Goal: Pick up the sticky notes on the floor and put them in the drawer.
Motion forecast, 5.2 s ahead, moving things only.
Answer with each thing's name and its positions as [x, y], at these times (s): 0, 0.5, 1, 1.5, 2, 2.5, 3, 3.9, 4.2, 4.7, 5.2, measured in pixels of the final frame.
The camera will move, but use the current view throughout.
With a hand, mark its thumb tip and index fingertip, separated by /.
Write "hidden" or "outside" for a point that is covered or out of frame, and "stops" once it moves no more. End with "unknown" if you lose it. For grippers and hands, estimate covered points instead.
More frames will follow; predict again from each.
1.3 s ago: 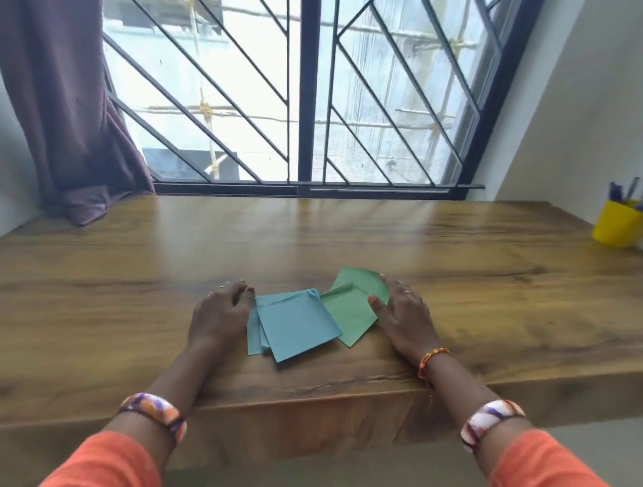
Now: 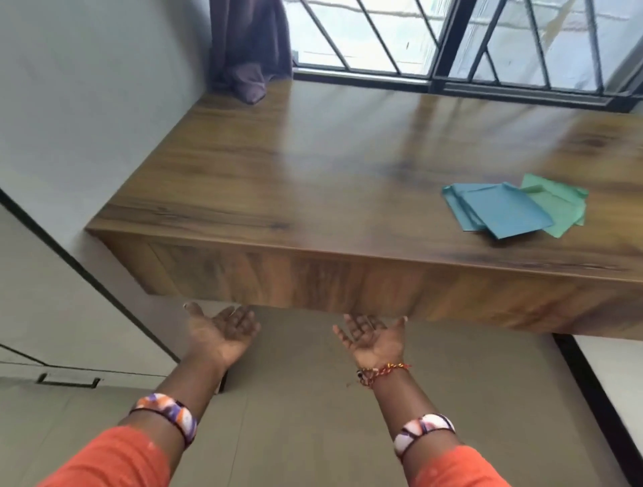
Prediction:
blue sticky notes stack: [498, 210] [498, 210] [498, 210] [498, 210] [498, 210] [498, 210] [476, 209] [530, 396] outside outside outside
wooden drawer: [372, 288] [373, 293] [351, 412] outside outside outside stops
left hand: [194, 300]/[238, 303] [200, 287]/[236, 300] [356, 480]/[362, 438] outside outside [499, 313]/[490, 314] [474, 198]/[479, 197] [560, 406]/[531, 378] outside/[461, 464] outside [534, 373]/[495, 324]
right hand: [399, 315]/[362, 307] [397, 336]/[363, 323] [449, 431]/[517, 429] outside outside [533, 340]/[516, 308] [485, 216]/[504, 195] [588, 422]/[557, 349] outside/[507, 466] outside [553, 369]/[538, 325]

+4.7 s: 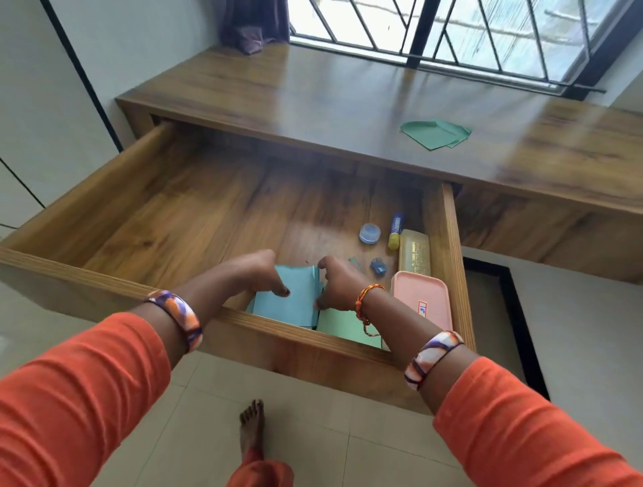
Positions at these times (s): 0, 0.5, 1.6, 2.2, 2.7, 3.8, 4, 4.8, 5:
green sticky notes stack: [435, 134] [435, 134] [382, 168] [349, 308] [345, 313] [359, 330] stops
wooden drawer: [216, 336] [216, 336] [216, 336] [216, 336] [216, 336] [227, 335] [220, 329] [272, 209] [274, 186]
left hand: [289, 293]/[274, 273] [350, 188]/[346, 172] [388, 157]/[381, 116] [342, 285]/[343, 270] [312, 296]/[313, 295] [255, 354]/[284, 317] [261, 343]/[289, 317] [320, 214]/[326, 195] [326, 193]/[333, 133]
right hand: [314, 306]/[319, 273] [365, 191]/[369, 173] [395, 159]/[398, 150] [373, 270]/[357, 270] [359, 274]/[335, 262] [290, 335]/[298, 329] [292, 348]/[291, 318] [328, 199]/[329, 200] [341, 185]/[341, 157]

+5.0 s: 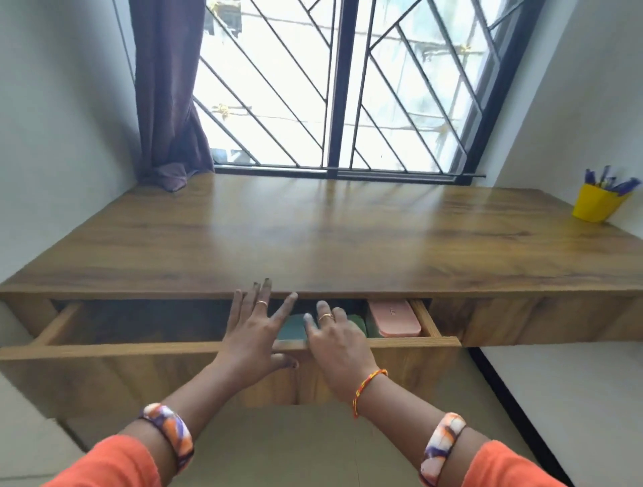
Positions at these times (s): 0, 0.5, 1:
wooden drawer: [241, 374] [248, 361] [253, 350]
left hand: [301, 351]/[296, 282] [303, 315]/[301, 280] [285, 307]/[294, 291]
right hand: [318, 340]/[308, 305] [316, 318]/[317, 289] [317, 316]/[313, 302]

